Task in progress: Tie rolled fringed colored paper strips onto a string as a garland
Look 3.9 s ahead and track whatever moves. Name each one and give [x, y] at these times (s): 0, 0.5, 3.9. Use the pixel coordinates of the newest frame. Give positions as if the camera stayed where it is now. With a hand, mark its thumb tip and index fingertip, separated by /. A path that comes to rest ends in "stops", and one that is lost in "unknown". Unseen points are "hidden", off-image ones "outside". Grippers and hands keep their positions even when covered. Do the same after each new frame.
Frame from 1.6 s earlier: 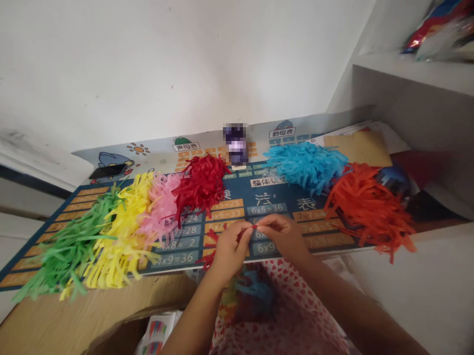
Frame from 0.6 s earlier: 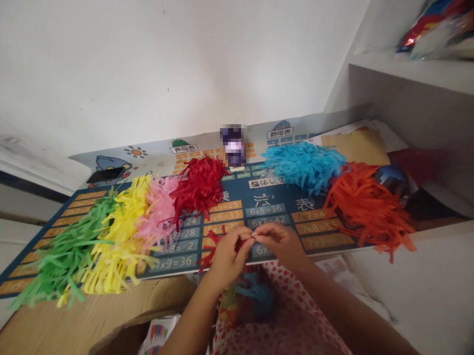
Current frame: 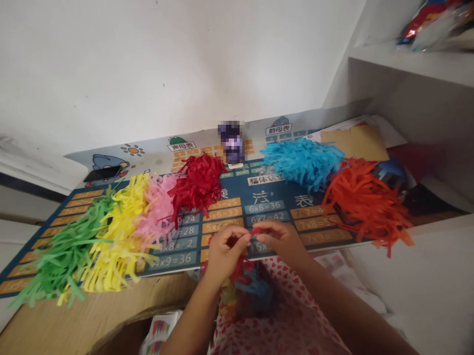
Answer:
red fringed paper tassel: [238, 258] [249, 260] [247, 315]
left hand: [248, 235]/[248, 237] [251, 239]/[254, 233] [280, 300]/[280, 299]
right hand: [256, 235]/[253, 230] [259, 234]/[257, 238] [432, 328]/[403, 316]

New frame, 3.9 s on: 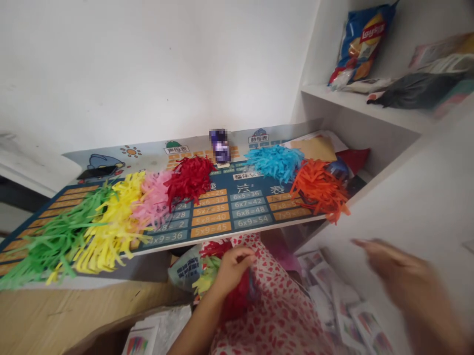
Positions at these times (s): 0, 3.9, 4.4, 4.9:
left hand: [254, 256]/[255, 258] [119, 175]/[124, 173] [120, 175]/[125, 173] [114, 179]/[107, 170]

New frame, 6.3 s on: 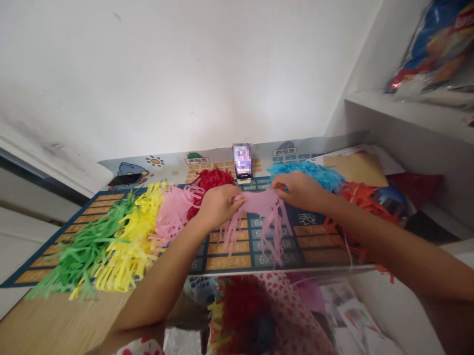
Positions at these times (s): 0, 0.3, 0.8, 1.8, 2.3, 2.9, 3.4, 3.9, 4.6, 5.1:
pink fringed paper strip: [258, 204] [264, 216] [259, 241] [263, 246] [256, 240] [256, 240] [259, 238] [259, 235] [259, 237] [258, 240]
left hand: [245, 198]/[236, 203] [256, 247]/[256, 248] [239, 244]/[236, 236] [259, 263]/[264, 250] [242, 242]/[242, 245] [243, 237]/[239, 242] [249, 245]/[253, 246] [252, 246]/[249, 243] [245, 241]/[244, 245] [245, 247]/[249, 249]
right hand: [281, 192]/[276, 193] [291, 217]/[286, 218] [286, 257]/[279, 257] [290, 266]/[277, 242] [269, 233]/[271, 240] [268, 232]/[275, 240] [269, 230]/[267, 228] [269, 232]/[270, 236] [311, 217]/[311, 213] [247, 174]/[250, 160]

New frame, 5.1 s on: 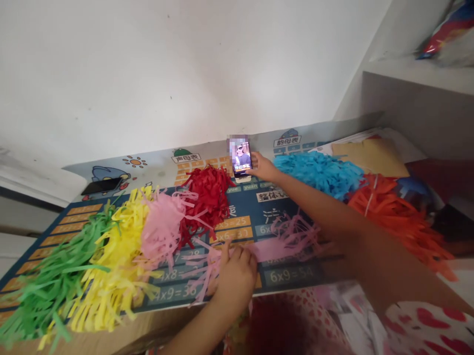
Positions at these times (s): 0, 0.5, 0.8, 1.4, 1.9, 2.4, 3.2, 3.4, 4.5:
right hand: [247, 172]/[249, 155] [250, 216]/[251, 217] [274, 260]/[269, 260] [284, 249]/[285, 250] [282, 243]/[290, 249] [285, 243]/[284, 247] [274, 257]/[278, 251] [276, 248]/[280, 253] [282, 244]/[287, 245]

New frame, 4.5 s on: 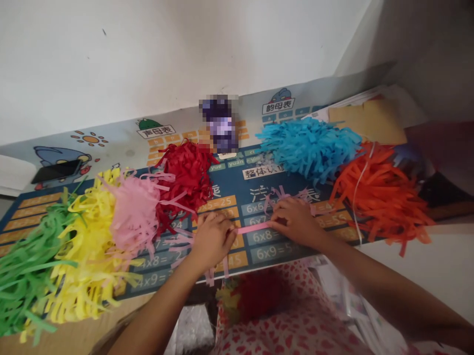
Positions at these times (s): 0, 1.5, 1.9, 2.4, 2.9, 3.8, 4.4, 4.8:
pink fringed paper strip: [252, 228] [245, 230] [252, 231] [254, 232] [254, 230] [264, 265] [254, 293] [260, 282]
left hand: [236, 229]/[233, 234] [242, 234]/[240, 234] [239, 242]/[243, 238] [236, 236]/[236, 240] [243, 239]/[250, 232] [249, 264]/[256, 261] [248, 272]/[255, 270] [249, 264]/[251, 262]
right hand: [268, 222]/[273, 223] [254, 230]/[256, 232] [270, 228]/[269, 230] [269, 226]/[273, 227] [268, 224]/[268, 227] [252, 253]/[253, 261] [252, 275]/[253, 272] [255, 262]/[247, 257]

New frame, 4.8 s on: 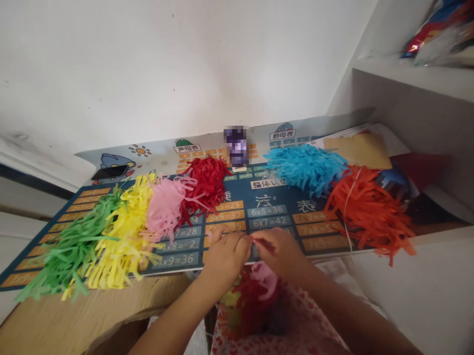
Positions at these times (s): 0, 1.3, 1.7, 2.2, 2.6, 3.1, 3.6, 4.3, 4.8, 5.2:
pink fringed paper strip: [258, 258] [255, 240] [258, 258] [244, 249] [243, 249] [248, 253] [240, 261] [236, 269] [236, 270] [229, 269]
left hand: [250, 242]/[252, 242] [251, 235]/[257, 231] [253, 244]/[261, 237] [239, 234]/[247, 237] [239, 228]/[244, 233] [245, 231]/[249, 239] [237, 218]/[235, 226] [235, 226]/[235, 235] [236, 228]/[236, 236] [228, 229]/[230, 237]
right hand: [255, 244]/[249, 241] [260, 230]/[255, 230] [262, 234]/[254, 229] [274, 201]/[272, 200] [275, 198]/[275, 199] [274, 197]/[275, 199] [267, 182]/[265, 184] [267, 181]/[265, 182] [256, 177]/[253, 176] [253, 168]/[249, 168]

